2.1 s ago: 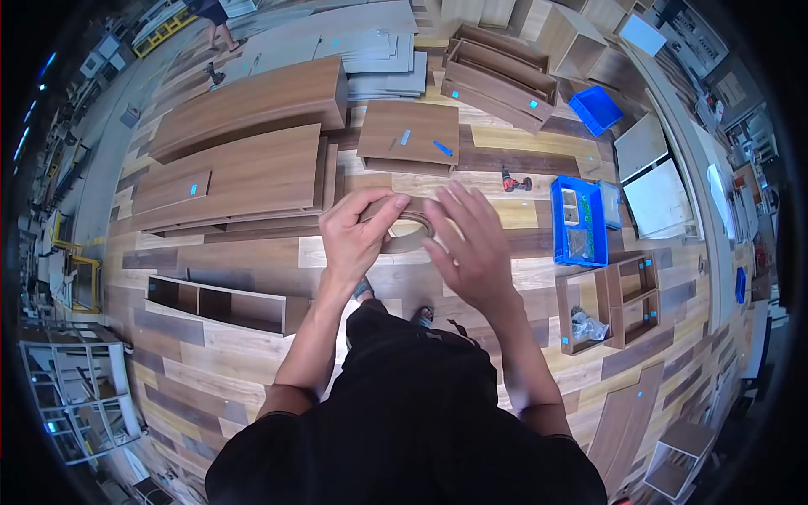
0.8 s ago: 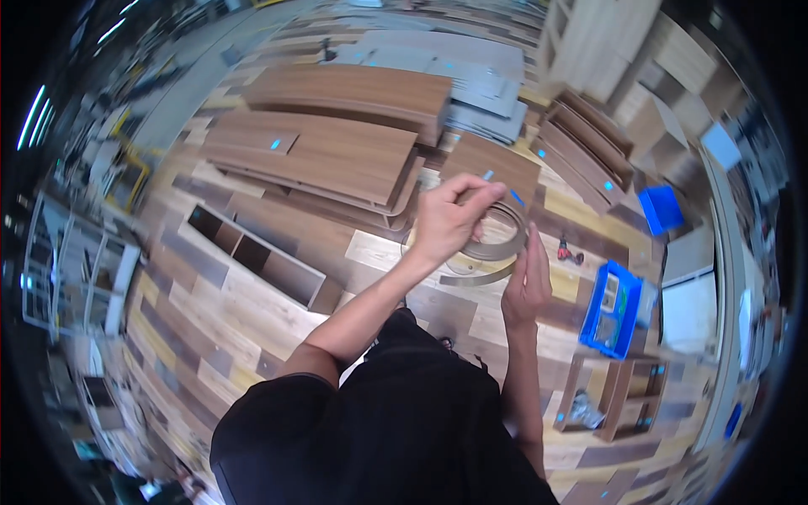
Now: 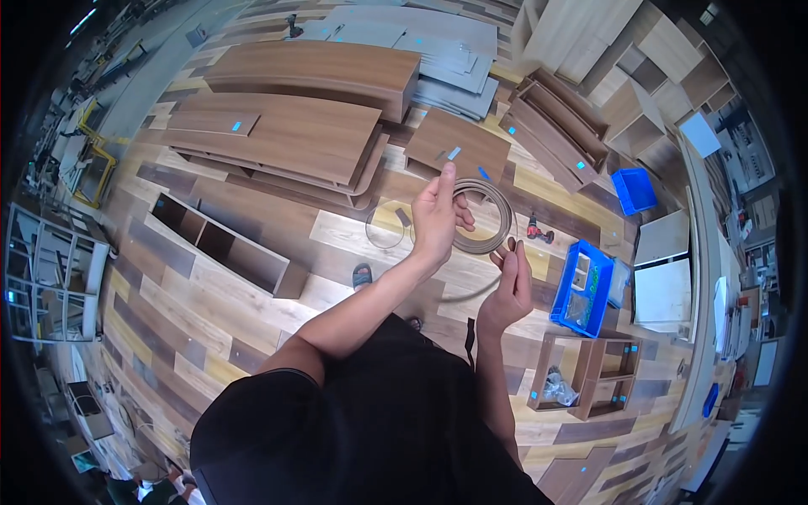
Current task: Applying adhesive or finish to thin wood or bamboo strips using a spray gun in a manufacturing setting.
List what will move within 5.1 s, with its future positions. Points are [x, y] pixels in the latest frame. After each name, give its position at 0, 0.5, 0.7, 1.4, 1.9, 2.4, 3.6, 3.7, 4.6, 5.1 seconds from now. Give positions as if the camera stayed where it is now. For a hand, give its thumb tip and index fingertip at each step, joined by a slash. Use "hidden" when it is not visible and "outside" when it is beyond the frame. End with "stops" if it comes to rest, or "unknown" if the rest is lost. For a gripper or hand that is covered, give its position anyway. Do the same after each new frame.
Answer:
small coil of brown edge banding: [478, 216] [471, 208] [499, 217] [466, 207] [489, 167] [500, 164] [497, 166] [498, 155] [488, 150] [488, 150]
left hand: [448, 168]/[465, 190] [444, 161]/[458, 185] [465, 179]/[480, 201] [471, 184]/[476, 187] [484, 140]/[485, 154] [495, 137]/[498, 153] [481, 234]/[461, 246] [492, 244]/[464, 257] [492, 255]/[473, 261] [479, 261]/[470, 267]
right hand: [512, 257]/[519, 241] [513, 253]/[517, 236] [517, 256]/[527, 244] [486, 197]/[486, 188] [519, 171]/[515, 164] [553, 178]/[544, 185] [505, 162]/[505, 167] [506, 152]/[506, 157] [519, 179]/[517, 184] [469, 231]/[471, 232]

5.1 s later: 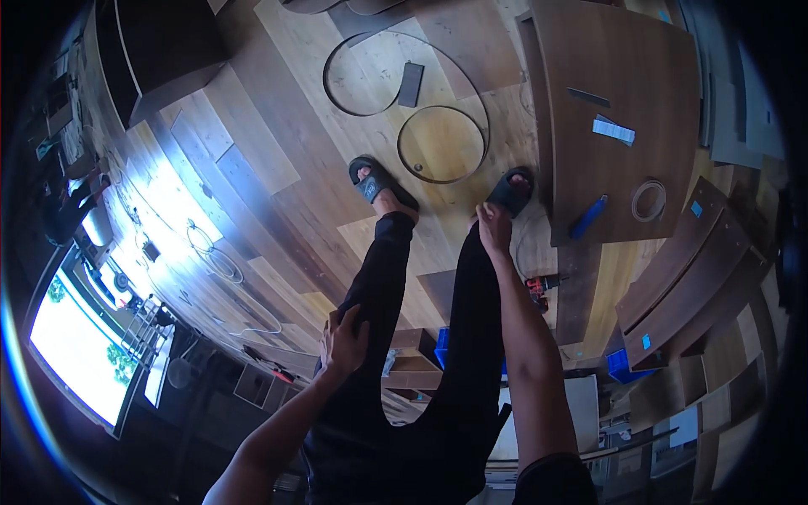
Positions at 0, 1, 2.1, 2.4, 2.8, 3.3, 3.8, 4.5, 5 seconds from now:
long brown edge banding strip: [410, 105] [129, 485] hidden hidden hidden hidden hidden hidden hidden
left hand: [366, 325]/[356, 307] [68, 315]/[69, 336] unknown
right hand: [475, 210]/[483, 208] outside unknown

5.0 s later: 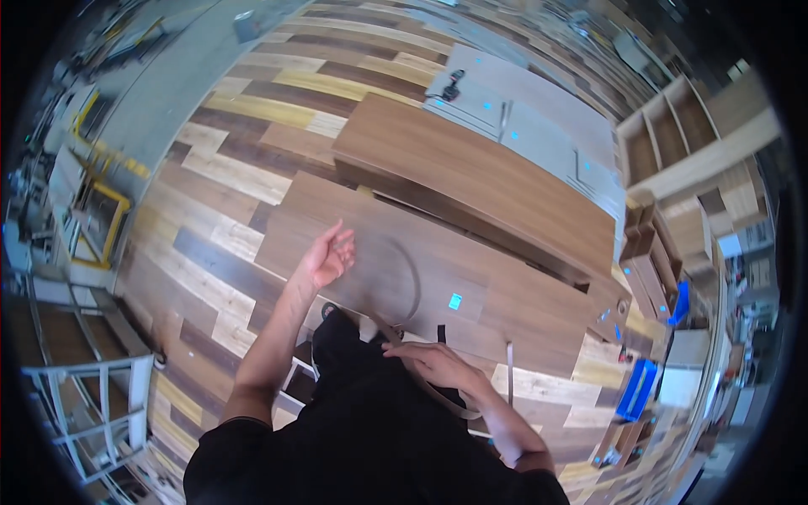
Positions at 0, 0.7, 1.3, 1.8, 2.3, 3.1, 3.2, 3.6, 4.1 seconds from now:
long brown edge banding strip: [423, 379] [333, 320] [313, 320] [321, 303] [317, 310] [318, 306] [318, 310] [333, 311] [377, 329]
left hand: [337, 221]/[353, 230] [234, 270]/[233, 271] [260, 242]/[261, 242] [267, 238]/[268, 234] [265, 242]/[264, 236] [274, 232]/[270, 229] [276, 232]/[268, 228] [268, 236]/[267, 234] [261, 229]/[255, 223]
right hand: [418, 360]/[390, 346] [373, 339]/[370, 341] [377, 352]/[376, 349] [386, 347]/[390, 350] [381, 349]/[389, 356] [376, 348]/[383, 353] [374, 348]/[381, 353] [403, 369]/[407, 374] [490, 398]/[493, 400]

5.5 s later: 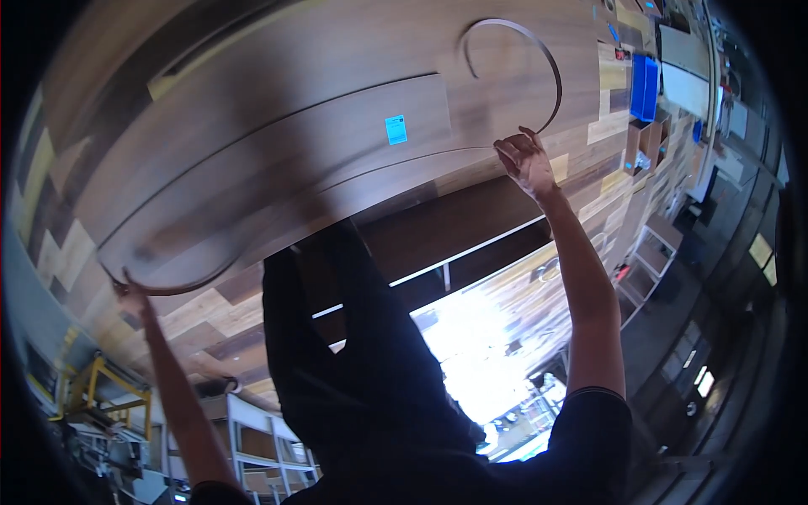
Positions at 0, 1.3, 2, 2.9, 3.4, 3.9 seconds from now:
long brown edge banding strip: [353, 179] [555, 350] [640, 297] [688, 208] [685, 160] [647, 116]
left hand: [128, 267]/[113, 268] [551, 353]/[542, 345] [639, 297]/[635, 288] [687, 207]/[681, 201] [685, 164]/[679, 162] [651, 130]/[646, 133]
right hand: [502, 153]/[498, 146] [559, 360]/[561, 351] [642, 306]/[639, 306] [694, 216]/[689, 216] [691, 156]/[688, 155] [639, 74]/[636, 75]

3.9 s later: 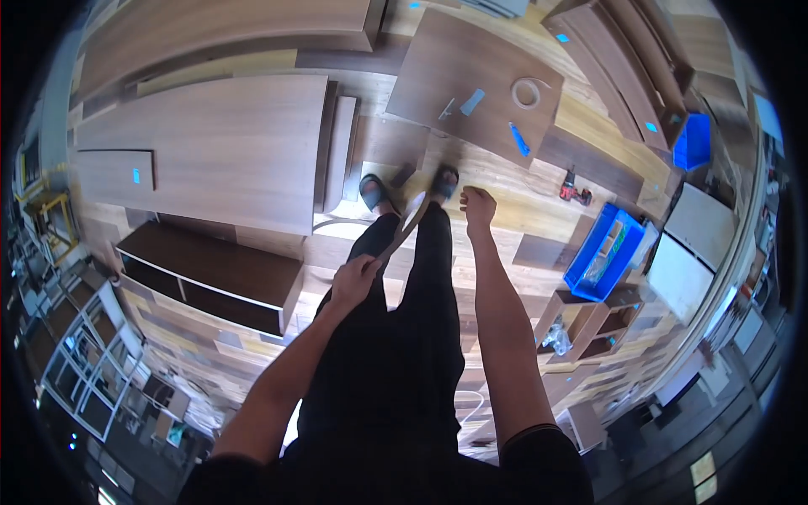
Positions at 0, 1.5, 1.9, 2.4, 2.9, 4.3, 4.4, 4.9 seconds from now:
long brown edge banding strip: [394, 242] [318, 204] [325, 214] stops
thin metal blade: [447, 109] [298, 190] [322, 212] [320, 212] [317, 213] [320, 215] [319, 215] [334, 202]
left hand: [376, 262]/[372, 264] [311, 223]/[314, 227] [322, 223]/[327, 227] stops
right hand: [467, 186]/[463, 189] [314, 195]/[313, 190] [334, 215]/[334, 213] [333, 214]/[334, 213] [332, 215]/[335, 215] [335, 214]/[337, 213] [335, 214]/[337, 214] [352, 210]/[353, 202]

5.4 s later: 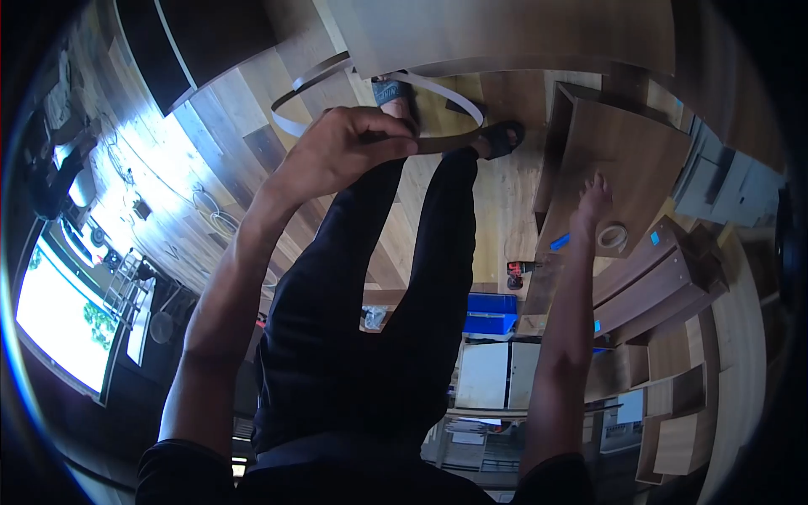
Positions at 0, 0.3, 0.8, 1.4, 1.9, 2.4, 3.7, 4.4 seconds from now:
long brown edge banding strip: [423, 145] [387, 349] hidden outside outside [351, 432] [165, 504] hidden
left hand: [402, 149]/[409, 144] [356, 373]/[363, 345] unknown
right hand: [596, 182]/[594, 180] [423, 356]/[422, 353] unknown

